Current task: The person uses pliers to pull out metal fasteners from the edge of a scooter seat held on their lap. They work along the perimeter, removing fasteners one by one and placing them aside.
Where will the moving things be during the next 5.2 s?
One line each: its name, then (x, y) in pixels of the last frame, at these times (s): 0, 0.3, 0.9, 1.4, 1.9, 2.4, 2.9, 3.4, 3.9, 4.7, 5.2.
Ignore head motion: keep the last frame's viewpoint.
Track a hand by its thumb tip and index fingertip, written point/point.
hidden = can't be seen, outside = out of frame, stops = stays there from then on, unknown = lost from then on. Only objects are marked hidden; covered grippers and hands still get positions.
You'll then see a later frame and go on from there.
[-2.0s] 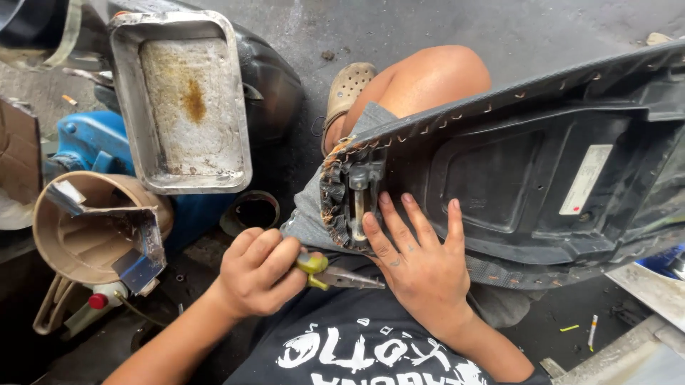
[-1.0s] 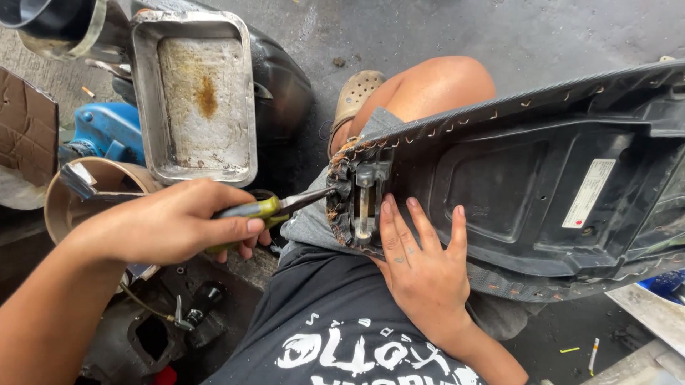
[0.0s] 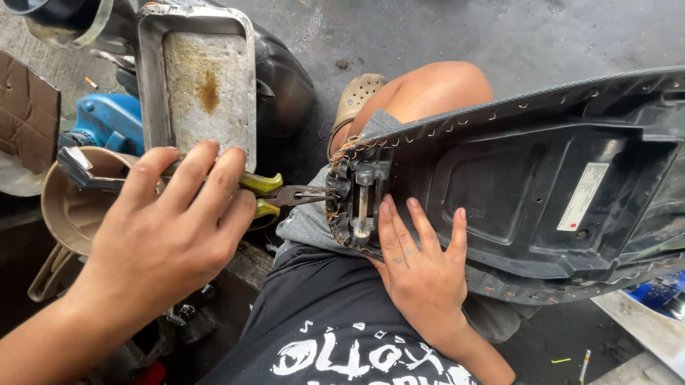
yellow-green handled needle-nose pliers: (268, 196) (277, 191) (307, 243) (267, 195) (283, 168) (270, 188) (283, 166) (281, 188) (296, 174) (291, 166) (278, 158)
left hand: (236, 187)/(229, 198) (242, 182)/(234, 191) (304, 257)/(298, 275) (263, 208)/(250, 233) (266, 176)/(257, 172) (264, 212)/(244, 215) (262, 164)/(262, 163) (279, 206)/(264, 225) (276, 175)/(268, 170) (286, 182)/(265, 181) (273, 180)/(255, 184)

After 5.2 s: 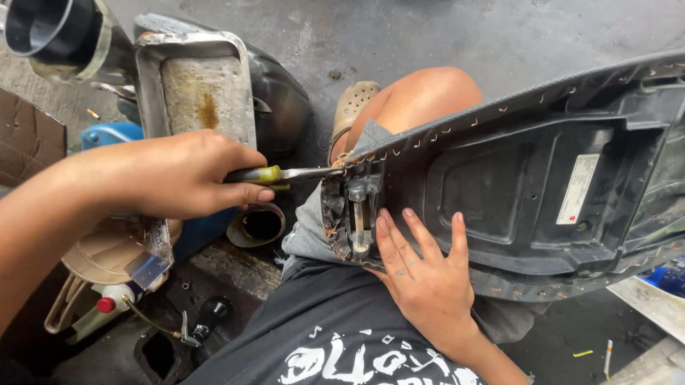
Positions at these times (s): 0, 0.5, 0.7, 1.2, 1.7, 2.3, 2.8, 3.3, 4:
yellow-green handled needle-nose pliers: (272, 176) (284, 165) (284, 170) (289, 160) (271, 187) (292, 174) (281, 178) (281, 176) (239, 128)
left hand: (268, 199)/(251, 204) (279, 186)/(231, 198) (282, 193)/(246, 190) (264, 137)/(263, 149) (271, 205)/(250, 227) (283, 192)/(265, 177) (275, 199)/(262, 186) (283, 201)/(248, 203) (250, 138)/(225, 133)

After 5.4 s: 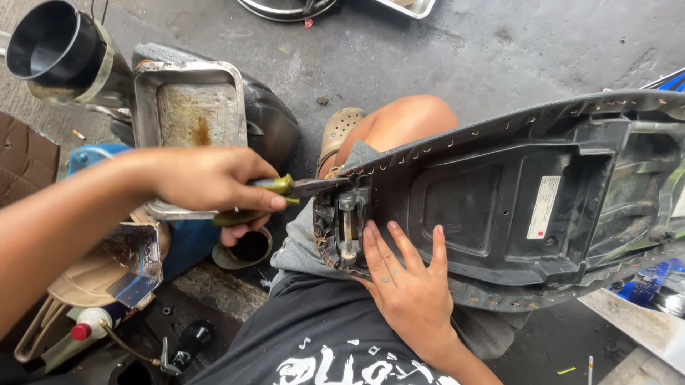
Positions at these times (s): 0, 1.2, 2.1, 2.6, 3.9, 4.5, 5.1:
yellow-green handled needle-nose pliers: (280, 190) (284, 259) (303, 226) (313, 223) (326, 219) (331, 241) (335, 202)
black scooter seat: (524, 205) (554, 278) (525, 216) (538, 230) (539, 202) (507, 198) (522, 213)
left hand: (285, 207)/(254, 224) (290, 290)/(275, 289) (307, 236)/(302, 264) (327, 243)/(296, 247) (346, 239)/(339, 243) (319, 245)/(321, 296) (344, 212)/(340, 220)
right hand: (350, 270)/(367, 230) (376, 311)/(381, 280) (375, 266)/(366, 239) (374, 264)/(368, 236) (414, 288)/(401, 263) (421, 310)/(404, 292) (352, 290)/(400, 246)

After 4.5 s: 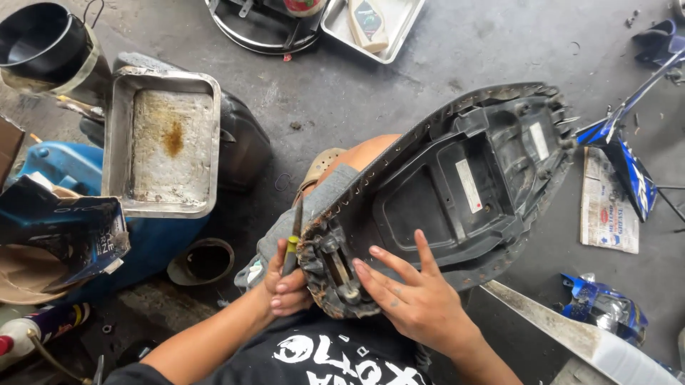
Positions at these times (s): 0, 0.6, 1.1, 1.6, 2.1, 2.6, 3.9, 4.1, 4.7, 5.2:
yellow-green handled needle-nose pliers: (293, 241) (299, 200) (262, 215) (249, 217) (253, 214) (263, 227) (297, 170) (304, 169) (274, 182) (309, 177)
black scooter seat: (446, 196) (457, 204) (445, 190) (438, 196) (439, 194) (430, 192) (455, 197) (455, 196) (447, 185) (449, 185)
left hand: (281, 245)/(280, 293) (307, 210)/(303, 218) (254, 237)/(245, 223) (247, 239)/(231, 231) (249, 225)/(228, 238) (250, 217)/(240, 246) (256, 161)/(278, 155) (243, 148)/(303, 151) (270, 193)/(228, 196) (270, 157)/(289, 131)
right hand: (373, 293)/(357, 273) (309, 268)/(354, 227) (292, 281)/(332, 227) (280, 290)/(316, 232) (280, 286)/(319, 230) (285, 294)/(322, 237) (300, 293)/(338, 240) (299, 296)/(337, 243) (308, 309)/(331, 248) (303, 300)/(331, 243)

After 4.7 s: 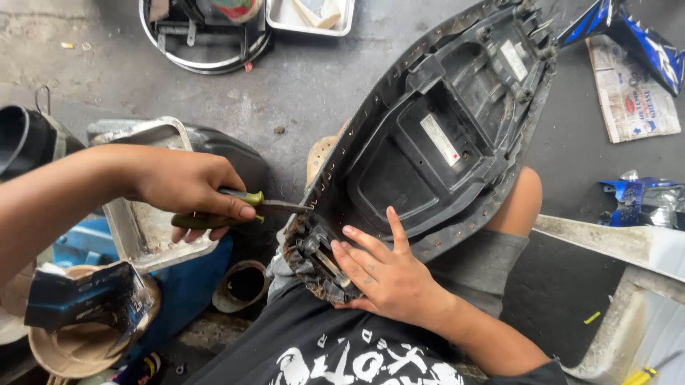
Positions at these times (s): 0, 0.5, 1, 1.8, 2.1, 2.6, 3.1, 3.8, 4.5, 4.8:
yellow-green handled needle-nose pliers: (253, 204) (282, 188) (267, 178) (264, 177) (265, 176) (272, 182) (282, 169) (288, 163) (277, 150) (287, 160)
left hand: (252, 216)/(214, 232) (237, 183)/(246, 152) (257, 199)/(229, 199) (196, 166)/(241, 158) (181, 164)/(245, 160) (256, 203)/(253, 195) (247, 165)/(242, 163) (251, 166)/(254, 136) (225, 146)/(244, 130) (238, 153)/(257, 142)

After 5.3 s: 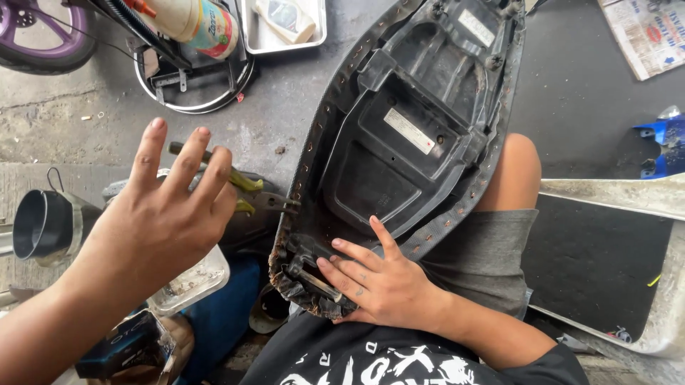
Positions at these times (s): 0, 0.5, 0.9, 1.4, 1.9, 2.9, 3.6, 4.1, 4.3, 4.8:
yellow-green handled needle-nose pliers: (248, 194) (259, 195) (253, 184) (271, 192) (269, 170) (266, 167) (255, 183) (273, 188) (262, 182) (270, 157)
left hand: (215, 193)/(213, 183) (239, 211)/(228, 208) (202, 190)/(216, 181) (271, 213)/(243, 218) (201, 161)/(228, 139) (222, 165)/(227, 145) (232, 196)/(213, 196) (252, 182)/(220, 193) (259, 203)/(242, 200) (235, 149)/(233, 116)

